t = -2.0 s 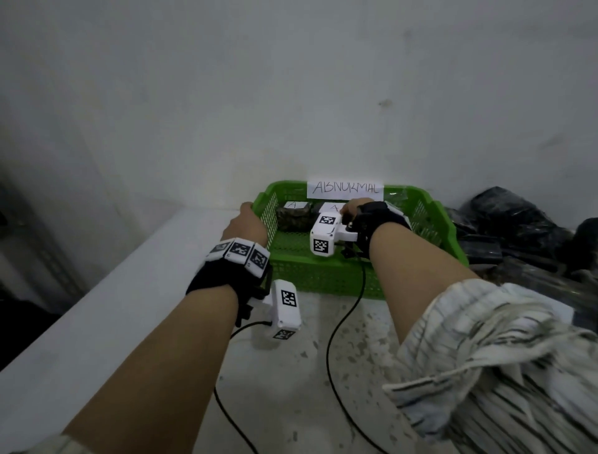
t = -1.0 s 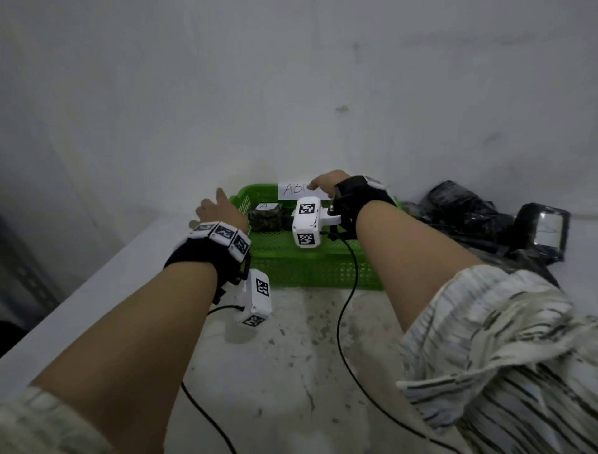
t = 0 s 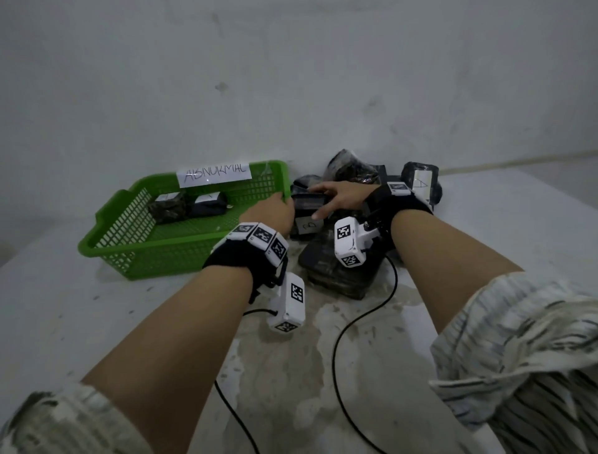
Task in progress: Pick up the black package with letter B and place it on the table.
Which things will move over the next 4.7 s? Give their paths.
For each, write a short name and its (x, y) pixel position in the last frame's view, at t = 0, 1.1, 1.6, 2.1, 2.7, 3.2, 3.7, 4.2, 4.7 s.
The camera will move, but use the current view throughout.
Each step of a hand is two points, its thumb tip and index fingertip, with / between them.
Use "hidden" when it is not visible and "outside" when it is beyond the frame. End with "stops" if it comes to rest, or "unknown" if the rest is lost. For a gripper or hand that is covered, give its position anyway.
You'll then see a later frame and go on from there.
flat black package labeled B: (309, 213) (281, 187) (258, 197) (253, 198) (253, 208) (249, 206) (245, 204) (239, 192) (234, 191)
left hand: (288, 194)/(283, 203) (255, 186)/(239, 166) (243, 201)/(231, 178) (234, 200)/(225, 177) (229, 205)/(221, 185) (219, 199)/(216, 182) (237, 232)/(225, 173) (216, 189)/(217, 189) (207, 186)/(216, 193)
right hand: (312, 218)/(309, 194) (279, 187)/(284, 182) (255, 181)/(255, 185) (239, 212)/(248, 192) (248, 188)/(248, 191) (231, 217)/(248, 189) (244, 183)/(240, 198) (234, 192)/(241, 181) (229, 205)/(242, 187)

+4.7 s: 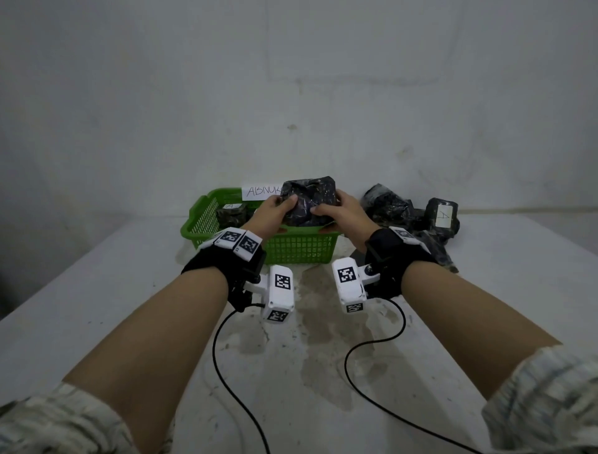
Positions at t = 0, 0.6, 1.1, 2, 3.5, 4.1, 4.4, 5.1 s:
left hand: (294, 194)/(293, 201) (300, 211)/(298, 208) (296, 202)/(285, 189) (303, 204)/(308, 199) (307, 195)/(308, 195) (317, 205)/(312, 191) (313, 206)/(312, 197) (297, 187)/(315, 209)
right hand: (310, 209)/(316, 199) (310, 216)/(316, 196) (325, 181)/(316, 190) (311, 200)/(327, 182) (330, 176)/(310, 197) (315, 189)/(322, 186) (315, 190)/(318, 190) (307, 198)/(307, 192)

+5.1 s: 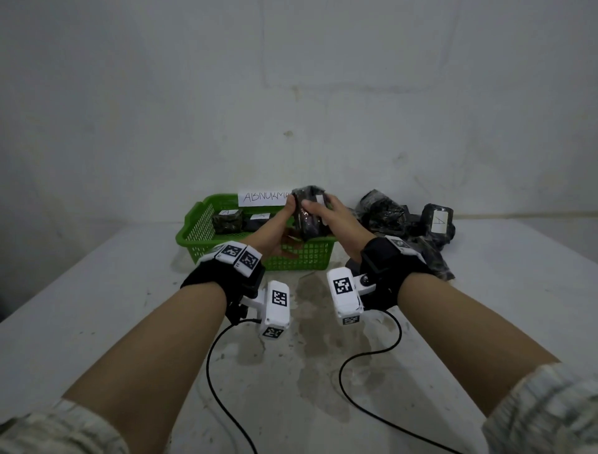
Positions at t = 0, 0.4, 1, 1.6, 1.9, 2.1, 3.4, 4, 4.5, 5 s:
flat black package labeled B: (310, 212) (310, 221) (294, 213) (301, 222) (290, 213) (291, 219) (254, 260) (228, 279) (239, 268) (239, 268)
left hand: (293, 194)/(312, 216) (299, 196)/(298, 199) (272, 212)/(272, 198) (300, 207)/(292, 206) (285, 199)/(286, 201) (288, 200)/(291, 208) (244, 258)/(246, 268) (213, 280)/(211, 284) (268, 235)/(266, 243) (337, 219)/(319, 215)
right hand: (303, 205)/(303, 199) (299, 221)/(295, 216) (310, 206)/(311, 186) (300, 210)/(298, 198) (288, 224)/(289, 200) (291, 223)/(286, 206) (283, 231)/(282, 255) (247, 280)/(249, 283) (299, 257)/(306, 258) (362, 236)/(370, 223)

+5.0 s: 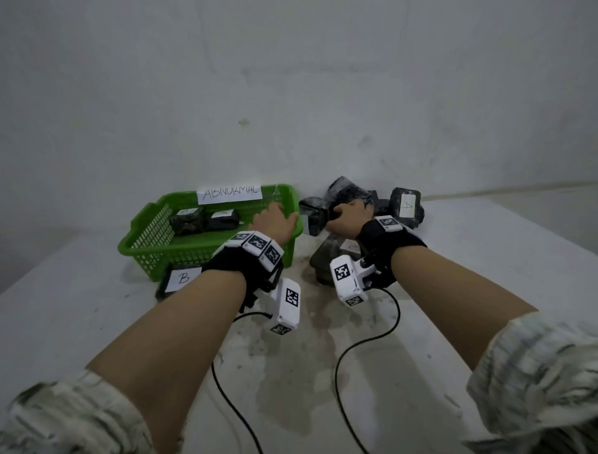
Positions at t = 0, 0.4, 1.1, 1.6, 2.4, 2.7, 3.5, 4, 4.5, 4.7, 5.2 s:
thick shiny black package labeled B: (349, 195) (348, 192) (344, 179) (311, 179) (284, 202) (277, 206) (264, 196) (266, 198) (249, 199) (262, 198) (269, 207)
left hand: (297, 213)/(280, 210) (307, 216)/(286, 196) (311, 216)/(288, 198) (298, 166)/(301, 179) (275, 200)/(265, 187) (267, 182)/(258, 188) (257, 193)/(249, 185) (256, 206)/(248, 192) (255, 195)/(253, 192) (250, 196)/(251, 189) (255, 185)/(267, 196)
right hand: (326, 228)/(335, 213) (338, 202)/(347, 179) (337, 179)/(343, 168) (310, 204)/(316, 180) (287, 170)/(288, 179) (277, 174)/(281, 177) (258, 206)/(262, 182) (262, 216)/(270, 181) (277, 193)/(281, 183) (266, 183)/(292, 174) (268, 182)/(276, 179)

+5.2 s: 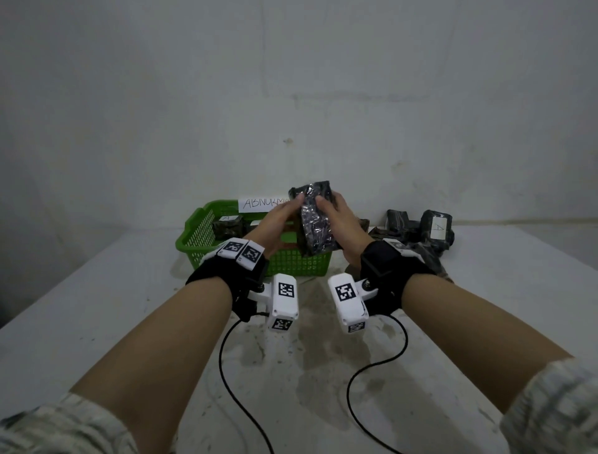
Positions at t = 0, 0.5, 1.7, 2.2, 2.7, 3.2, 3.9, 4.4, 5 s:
thick shiny black package labeled B: (314, 218) (311, 217) (312, 219) (316, 204) (313, 209) (315, 197) (308, 203) (309, 198) (314, 194)
left hand: (305, 197)/(312, 208) (308, 204)/(304, 202) (306, 234)/(296, 201) (300, 204)/(306, 187) (305, 203)/(307, 180) (293, 183)/(293, 172) (300, 198)/(296, 186) (302, 191)/(299, 183) (296, 190)/(303, 189)
right hand: (316, 195)/(320, 194) (311, 213)/(312, 196) (316, 202)/(320, 196) (324, 214)/(321, 184) (314, 196)/(317, 192) (322, 186)/(326, 187) (331, 176)/(311, 186) (316, 186)/(312, 190) (319, 194)/(315, 200)

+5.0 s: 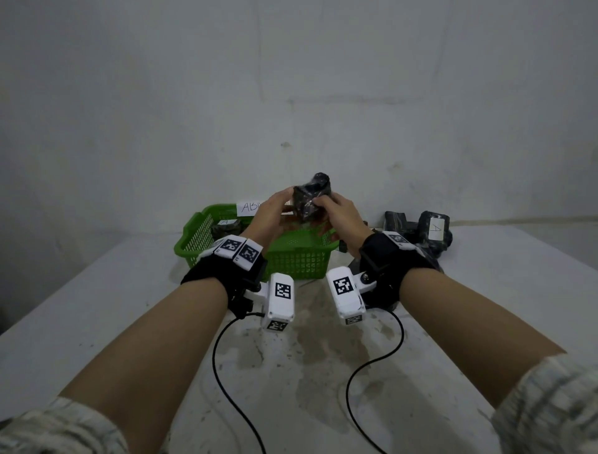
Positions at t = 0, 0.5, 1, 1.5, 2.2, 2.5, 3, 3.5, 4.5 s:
thick shiny black package labeled B: (311, 198) (316, 220) (315, 220) (307, 219) (289, 219) (299, 211) (295, 217) (296, 248) (274, 295)
left hand: (293, 194)/(301, 193) (309, 212)/(300, 207) (308, 200)/(294, 199) (307, 207)/(289, 201) (288, 201)/(294, 202) (280, 205)/(287, 203) (284, 198)/(292, 207) (278, 231)/(275, 229) (266, 289)/(257, 296)
right hand: (316, 197)/(312, 203) (332, 170)/(331, 216) (308, 205)/(305, 211) (305, 237)/(301, 212) (301, 212)/(299, 191) (308, 208)/(302, 220) (296, 235)/(295, 220) (316, 202)/(305, 234) (275, 283)/(283, 282)

